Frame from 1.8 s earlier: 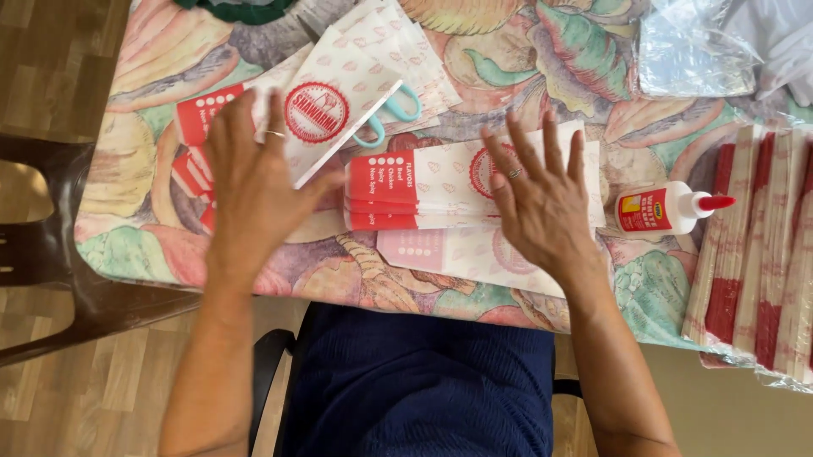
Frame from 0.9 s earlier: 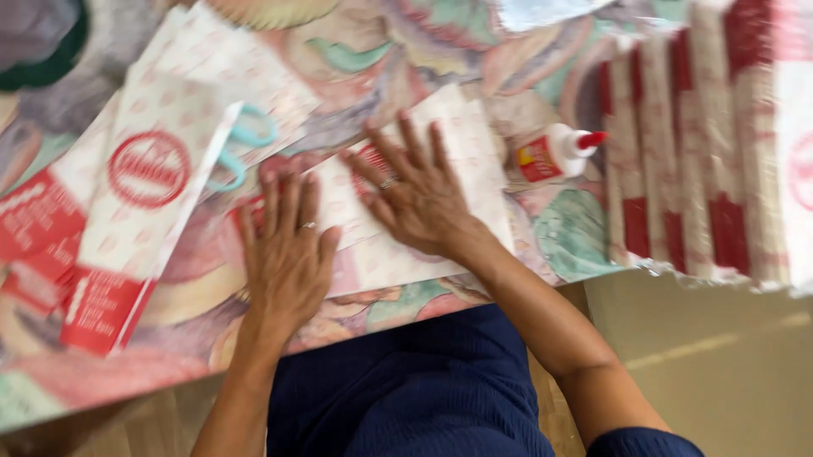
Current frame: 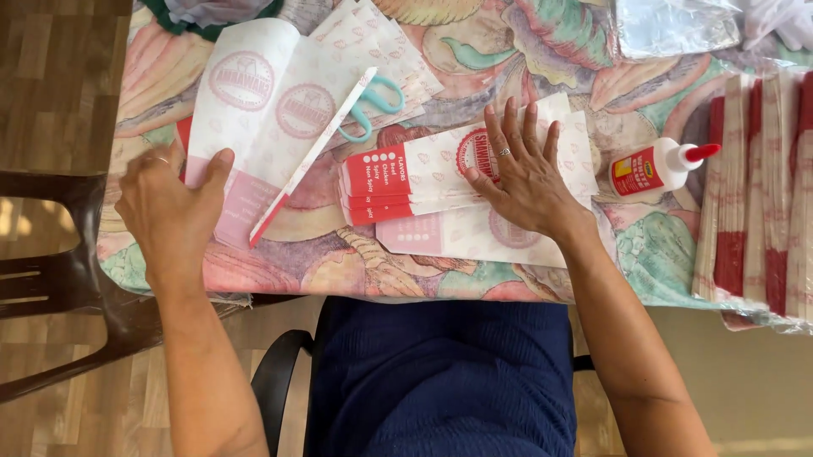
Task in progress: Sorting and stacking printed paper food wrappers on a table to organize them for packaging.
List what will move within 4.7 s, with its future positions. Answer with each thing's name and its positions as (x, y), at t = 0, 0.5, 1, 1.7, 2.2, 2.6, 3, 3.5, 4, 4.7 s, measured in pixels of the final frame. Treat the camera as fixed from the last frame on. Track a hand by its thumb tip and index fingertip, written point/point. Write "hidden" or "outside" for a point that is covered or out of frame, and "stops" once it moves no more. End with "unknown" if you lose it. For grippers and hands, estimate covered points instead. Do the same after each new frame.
single red and white shawarma wrapper: (260, 133) (293, 127) (345, 88) (482, 248) (513, 265) (560, 306) (649, 308) (654, 320) (650, 335) (652, 381)
stack of red and white shawarma wrappers: (457, 169) (457, 169) (457, 169) (457, 169) (489, 163) (456, 141) (442, 131) (448, 138) (455, 142) (468, 174)
left hand: (227, 156)/(170, 168) (305, 204)/(287, 171) (283, 201)/(283, 177) (396, 291)/(404, 278) (426, 227)/(422, 130) (403, 184)/(395, 102) (397, 167)/(385, 96) (404, 175)/(390, 103) (400, 175)/(400, 96) (408, 211)/(387, 138)
right hand: (470, 172)/(489, 108) (456, 185)/(479, 115) (505, 152)/(495, 115) (546, 259)/(553, 232) (591, 300)/(597, 274) (650, 355)/(677, 305) (738, 365)/(810, 307) (740, 354)/outside (734, 370)/(806, 307) (736, 423)/(771, 351)

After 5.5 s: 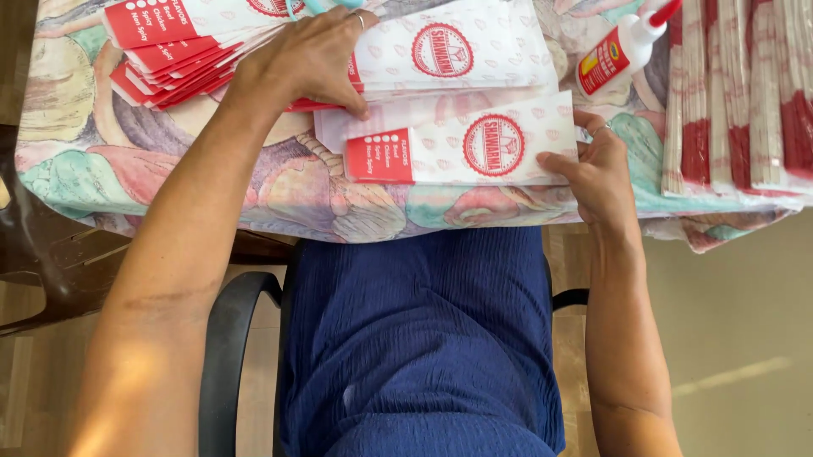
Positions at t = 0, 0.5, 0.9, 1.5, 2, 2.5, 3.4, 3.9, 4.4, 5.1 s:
single red and white shawarma wrapper: (464, 146) (447, 136) (452, 143) (450, 117) (450, 115) (443, 101) (449, 85) (443, 73) (455, 38) (452, 47)
stack of red and white shawarma wrappers: (432, 57) (436, 35) (420, 16) outside outside outside outside outside outside outside
left hand: (365, 122)/(371, 17) (346, 82)/(350, 46) (341, 67)/(351, 24) outside (193, 11)/outside (233, 62)/outside (244, 46)/(224, 10) (287, 41)/outside (281, 44)/outside outside
right hand: (539, 156)/(560, 118) (525, 131)/(544, 99) (526, 133)/(540, 99) (520, 115)/(533, 81) (526, 112)/(537, 74) (522, 93)/(537, 63) (523, 87)/(544, 39) (496, 88)/(474, 71) (450, 105)/(449, 51) (458, 80)/(450, 64)

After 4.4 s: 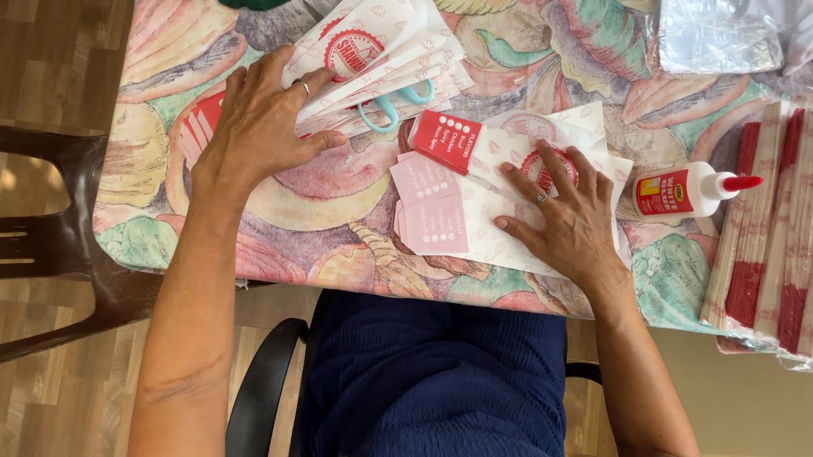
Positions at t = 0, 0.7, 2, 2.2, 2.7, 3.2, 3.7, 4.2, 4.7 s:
light blue scissors: (391, 105) (391, 105) (545, 41) (397, 59) (407, 57) stops
white glue bottle with red cap: (682, 192) (682, 192) (682, 192) (682, 192) (682, 192) (682, 192) (682, 192) (682, 192) (708, 191)
single red and white shawarma wrapper: (514, 163) (510, 168) (524, 180) (524, 180) (524, 180) (521, 184) (518, 182) (517, 192) (530, 189)
stack of red and white shawarma wrappers: (349, 66) (344, 68) (340, 85) (333, 85) stops
pale pink and white unfolded wrappers: (495, 209) (495, 209) (495, 209) (495, 209) (495, 209) (526, 220) (518, 223) (537, 223) (597, 213)
left hand: (340, 142)/(331, 70) (327, 98)/(340, 88) (400, 150)/(365, 62) (399, 149)/(337, 53) (432, 196)/(394, 152) (440, 197)/(395, 156) (438, 206)/(401, 177) (459, 175)/(438, 173) (457, 171)/(446, 142)
right hand: (499, 220)/(505, 168) (510, 197)/(504, 178) (529, 87)/(559, 59) (416, 101)/(437, 74) (558, 189)/(550, 188) (574, 199)/(584, 175) (558, 209)/(569, 183) (560, 216)/(571, 191) (671, 192)/(728, 186)

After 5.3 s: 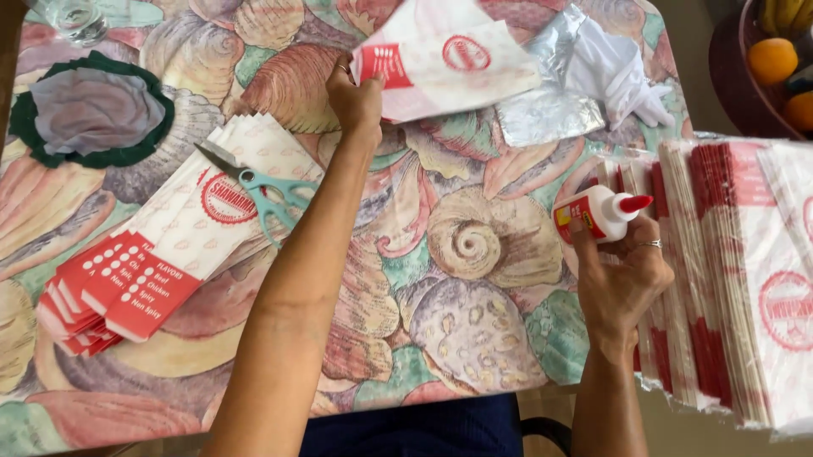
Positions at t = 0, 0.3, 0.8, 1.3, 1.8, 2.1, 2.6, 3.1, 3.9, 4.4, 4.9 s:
white glue bottle with red cap: (594, 215) (566, 183) (575, 172) stops
single red and white shawarma wrapper: (438, 61) (431, 59) (357, 44) (369, 55) (454, 68) (445, 69) (419, 92) (371, 49) (343, 37) (333, 50) (336, 62)
pale pink and white unfolded wrappers: (445, 70) (430, 65) (357, 65) (367, 72) (453, 90) (441, 88) (425, 68) (397, 88) (375, 82) (355, 91) (358, 103)
clear plastic bag of foil sheets: (549, 95) (549, 95) (549, 95) (549, 60) (559, 35) (564, 42) (512, 68) (445, 64) (422, 64) (415, 69) (419, 74)
left hand: (378, 79)/(371, 66) (365, 68)/(357, 53) (296, 34)/(276, 5) (302, 42)/(294, 24) (385, 56)/(372, 24) (373, 85)/(365, 64) (402, 108)/(387, 95) (361, 75)/(352, 36) (319, 64)/(318, 39) (306, 78)/(306, 49) (315, 83)/(304, 32)
right hand: (577, 217)/(614, 206) (550, 190)/(582, 177) (571, 183)/(622, 174) (532, 86)/(539, 73) (603, 47)/(581, 15) (601, 55)/(599, 22) (464, 64)/(456, 49) (539, 63)/(547, 28) (460, 124)/(454, 116) (473, 120)/(477, 110) (524, 114)/(524, 109)

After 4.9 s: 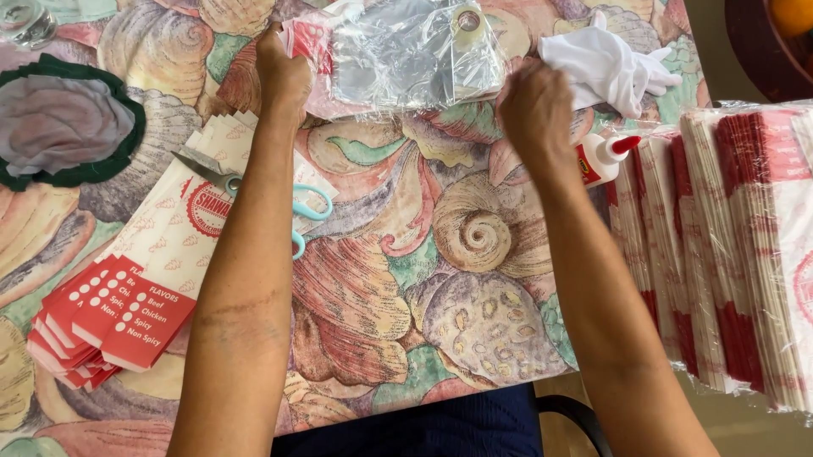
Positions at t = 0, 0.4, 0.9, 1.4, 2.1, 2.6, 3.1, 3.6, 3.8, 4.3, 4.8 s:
light blue scissors: (300, 207) (300, 207) (300, 207) (300, 207) (300, 207) (300, 207) (300, 207) (300, 207) (300, 207) (273, 181) (498, 204)
single red and white shawarma wrapper: (315, 47) (322, 50) (317, 36) (296, 43) (294, 48) (328, 42) (395, 54) (355, 80) (353, 80) (325, 97) (325, 97)
pale pink and white unfolded wrappers: (343, 91) (354, 87) (346, 76) (326, 77) (324, 81) (358, 82) (429, 20) (415, 22) stops
clear plastic bag of foil sheets: (406, 53) (415, 56) (405, 59) (384, 65) (375, 68) (416, 70) (470, 69) (476, 70) (467, 85) stops
white cloth gloves: (607, 66) (618, 72) (401, 41) (400, 40) (400, 44) (439, 47) (481, 61) (491, 53) (492, 63) stops
left hand: (294, 73)/(276, 16) (303, 74)/(288, 27) (302, 66)/(284, 18) (277, 71)/(253, 22) (274, 75)/(253, 21) (320, 53)/(324, 50) (381, 45)/(341, 17) (303, 78)/(300, 68) (310, 71)/(310, 59) (220, 308)/(129, 201) (208, 319)/(115, 202)
right hand: (525, 92)/(525, 86) (567, 68)/(562, 67) (455, 46)/outside (455, 68)/(494, 45) (470, 65)/(481, 41) (523, 73)/(516, 58) (550, 92)/(592, 18) (555, 78)/(543, 42) (460, 60)/(441, 38) (280, 225)/(285, 190) (484, 251)/(509, 226)

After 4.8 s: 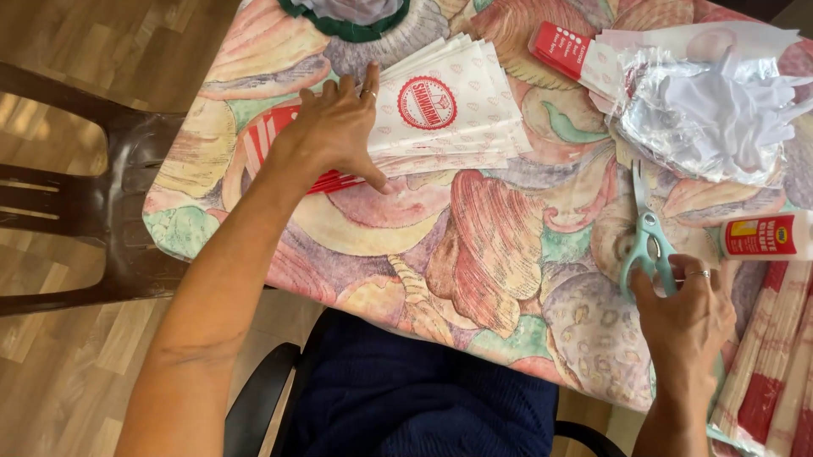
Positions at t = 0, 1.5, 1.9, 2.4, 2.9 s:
light blue scissors: (649, 237) (695, 322) (705, 287) (716, 298) (707, 113)
stack of red and white shawarma wrappers: (394, 117) (587, 181) (524, 185) (530, 174) (529, 173)
fanned pile of red and white shawarma wrappers: hidden (573, 186) (517, 192) (521, 183) (520, 184)
left hand: (385, 196)/(376, 61) (471, 212)/(584, 92) (478, 235)/(546, 139) (492, 232)/(547, 128) (511, 240)/(543, 136)
right hand: (638, 267)/(670, 258) (684, 323)/(720, 320) (688, 321)/(723, 316) (707, 326)/(718, 323) (708, 150)/(724, 131)

